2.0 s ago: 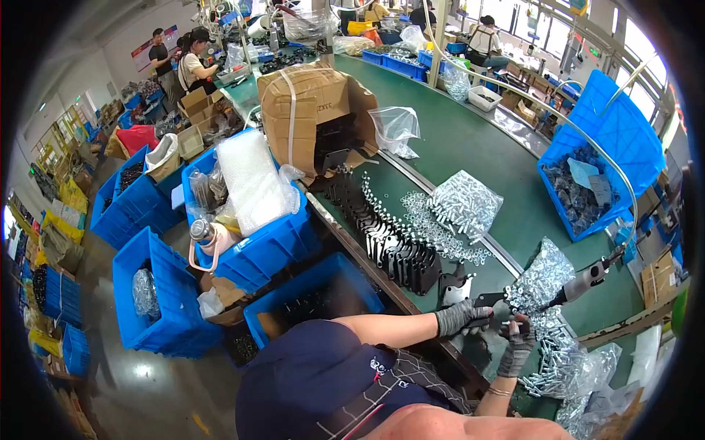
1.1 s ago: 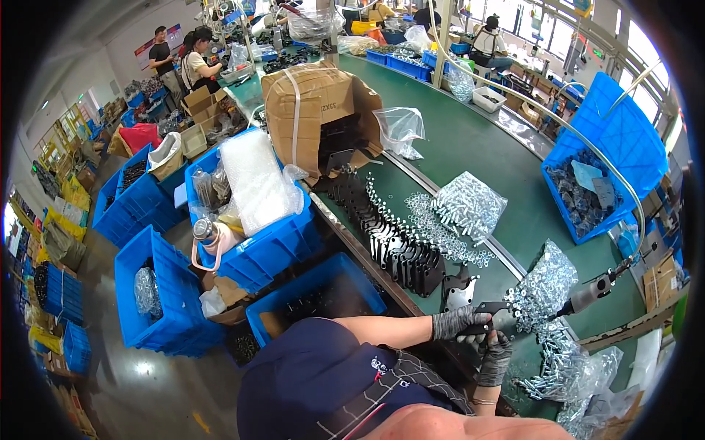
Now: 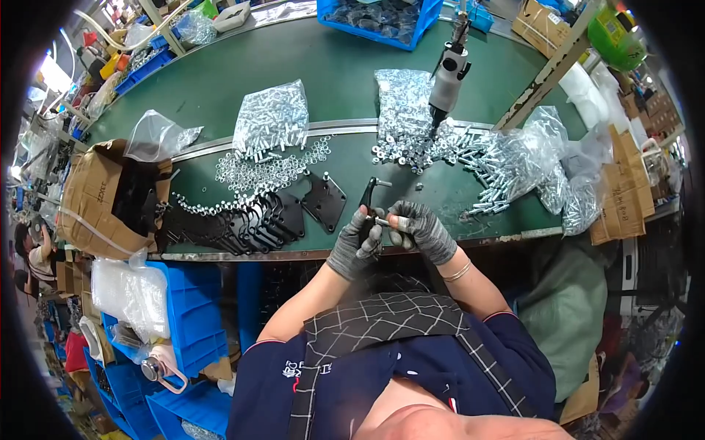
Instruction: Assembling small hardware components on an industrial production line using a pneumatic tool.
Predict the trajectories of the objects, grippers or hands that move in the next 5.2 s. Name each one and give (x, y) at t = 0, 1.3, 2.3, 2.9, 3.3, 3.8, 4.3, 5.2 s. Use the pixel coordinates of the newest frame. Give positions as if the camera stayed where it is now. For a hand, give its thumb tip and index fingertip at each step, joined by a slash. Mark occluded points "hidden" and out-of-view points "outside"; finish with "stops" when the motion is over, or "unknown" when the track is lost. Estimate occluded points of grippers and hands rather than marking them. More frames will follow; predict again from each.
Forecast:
pneumatic screwdriver: (447, 84) (447, 84) (447, 84) (453, 103) (423, 144) (416, 154) (456, 116) (448, 86)
black metal bracket plate: (366, 211) (379, 193) (381, 192) (378, 189) (378, 190) (377, 191) hidden hidden
black metal bracket plate: (324, 201) (324, 201) (324, 201) (324, 201) (324, 201) (324, 201) (324, 201) (347, 189)
left hand: (360, 206)/(378, 214) (381, 188)/(389, 201) (383, 180)/(398, 183) (383, 188)/(389, 202) (381, 190)/(388, 204) (383, 189)/(388, 198) (318, 256)/(309, 239) (351, 194)/(358, 199)
right hand: (392, 216)/(391, 222) (406, 187)/(408, 180) (393, 202)/(395, 193) (427, 120)/(443, 91) (399, 161)/(416, 126) (389, 172)/(406, 136) (431, 124)/(451, 107) (423, 199)/(416, 190)

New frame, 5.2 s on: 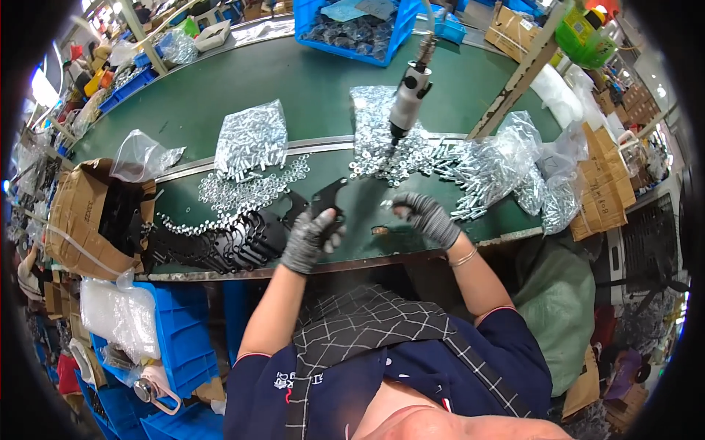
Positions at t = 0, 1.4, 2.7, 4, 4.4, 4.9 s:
pneumatic screwdriver: (409, 101) (409, 101) (409, 101) (420, 95) (405, 148) (375, 181)
black metal bracket plate: (326, 205) (355, 208) stops
left hand: (329, 209)/(337, 214) (359, 208)/(367, 216) stops
right hand: (401, 211)/(393, 202) (405, 180)/(410, 177) (367, 222)/(372, 215) (407, 110)/(425, 89) (404, 158)/(413, 123) (371, 194)/(384, 156)

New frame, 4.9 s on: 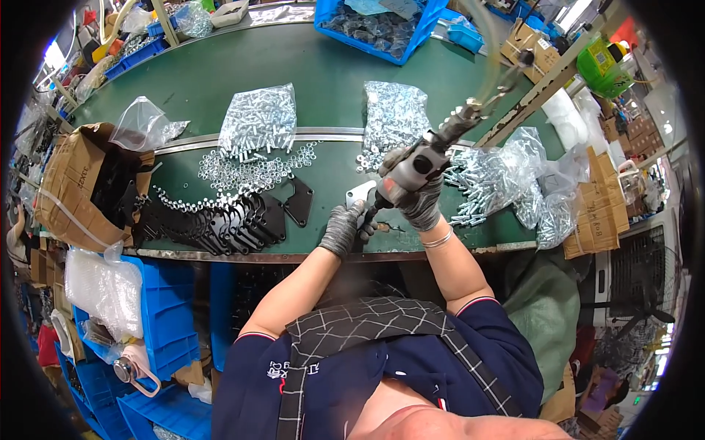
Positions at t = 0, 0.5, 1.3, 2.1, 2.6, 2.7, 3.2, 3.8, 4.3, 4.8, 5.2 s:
pneumatic screwdriver: (410, 174) (429, 154) (445, 105) stops
black metal bracket plate: (359, 200) (340, 227) hidden hidden hidden hidden hidden hidden hidden hidden hidden
black metal bracket plate: (297, 201) (297, 201) (302, 191) (326, 203) (342, 203) (341, 205) (348, 209) (357, 197) stops
silver bolt: hidden hidden hidden (368, 201) (361, 220) (358, 219) (354, 222) hidden hidden hidden hidden
left hand: (364, 202)/(368, 209) (341, 231)/(345, 237) (307, 212)/(299, 198) (322, 226)/(315, 204) (336, 206)/(348, 217) (333, 206)/(350, 215) (340, 215)/(358, 217) (360, 197)/(368, 208) stops
right hand: (382, 188)/(399, 152) (403, 168)/(421, 140) (462, 182)/(460, 176) (378, 208)/(375, 201) (366, 222)/(364, 216) (366, 223)/(364, 217) (368, 226)/(368, 221) (389, 195)/(391, 191) (374, 209)/(368, 203) (374, 204)/(377, 190) (461, 89)/(444, 90)

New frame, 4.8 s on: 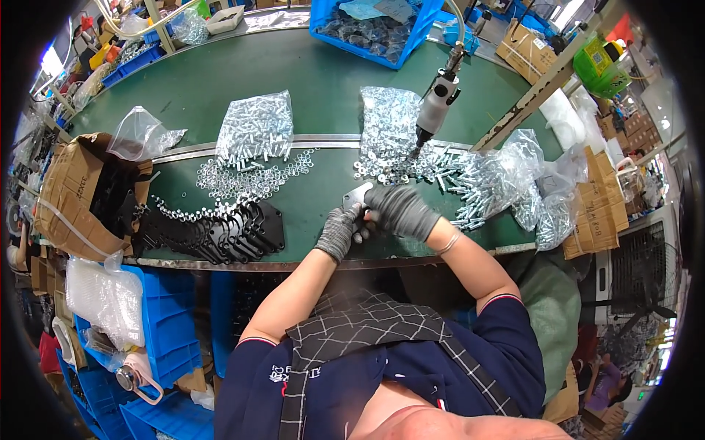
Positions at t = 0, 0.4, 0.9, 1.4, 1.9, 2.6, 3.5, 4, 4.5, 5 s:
pneumatic screwdriver: (436, 106) (440, 108) (413, 171) (402, 177) (408, 174) (431, 159) (431, 113) stops
black metal bracket plate: (356, 203) (358, 200) (358, 203) (358, 203) (358, 202) (326, 247) hidden hidden hidden hidden
black metal bracket plate: (271, 225) (271, 225) (271, 225) (271, 225) (271, 225) (271, 225) (271, 215) (291, 204) (328, 217) (338, 222)
left hand: (361, 203)/(367, 213) (360, 204)/(366, 213) (362, 205)/(367, 214) (360, 204)/(365, 212) (359, 205)/(365, 212) (321, 258)/(324, 263) (279, 238)/(272, 212) (291, 209)/(290, 196) (337, 212)/(349, 219) (342, 215)/(357, 227)
right hand: (372, 211)/(374, 197) (457, 93)/(440, 94) (397, 182)/(416, 142) (385, 181)/(404, 151) (390, 173)/(410, 147) (422, 164)/(435, 140) (443, 173)/(450, 160) (455, 170)/(459, 165) (366, 216)/(365, 209) (367, 223)/(367, 217)

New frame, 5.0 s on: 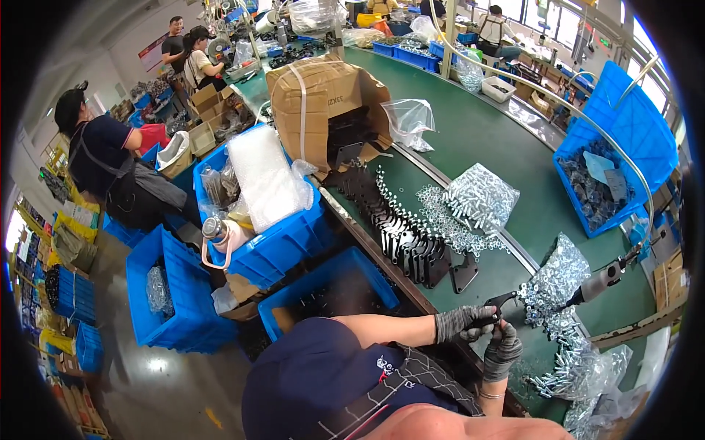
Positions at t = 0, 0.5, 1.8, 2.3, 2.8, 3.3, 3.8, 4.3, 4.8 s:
black metal bracket plate: (493, 309) (494, 309) (507, 304) (500, 307) stops
left hand: (493, 308)/(492, 324) (491, 309)/(492, 321) (502, 309)/(498, 319) (503, 310)/(495, 321) (503, 309)/(496, 321) (504, 310)/(498, 319) (504, 306)/(506, 312) (505, 305)/(499, 320) (507, 304)/(500, 321)
right hand: (498, 327)/(503, 324) (499, 327)/(496, 326) (518, 325)/(523, 327) (507, 318)/(510, 317) (502, 324)/(507, 321) (503, 325)/(505, 318) (497, 331)/(505, 319) (500, 326)/(506, 322) (499, 333)/(503, 322)

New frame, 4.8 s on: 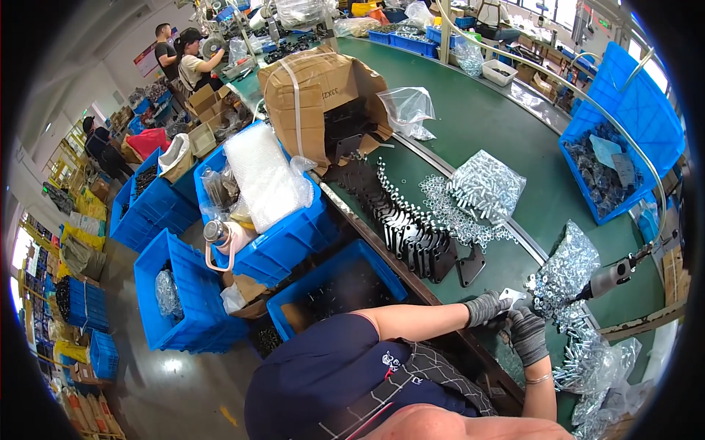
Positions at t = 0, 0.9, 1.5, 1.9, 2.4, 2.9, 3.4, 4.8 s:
pneumatic screwdriver: (607, 278) (607, 278) (607, 278) (607, 278) (607, 278) (607, 278) (607, 278) (563, 309)
right hand: (507, 326)/(512, 315) (506, 316)/(514, 314) (506, 318)/(511, 314) (506, 317)/(514, 314) (503, 319)/(512, 312) (502, 316)/(508, 311) (502, 318)/(510, 313) (553, 300)/(571, 295)

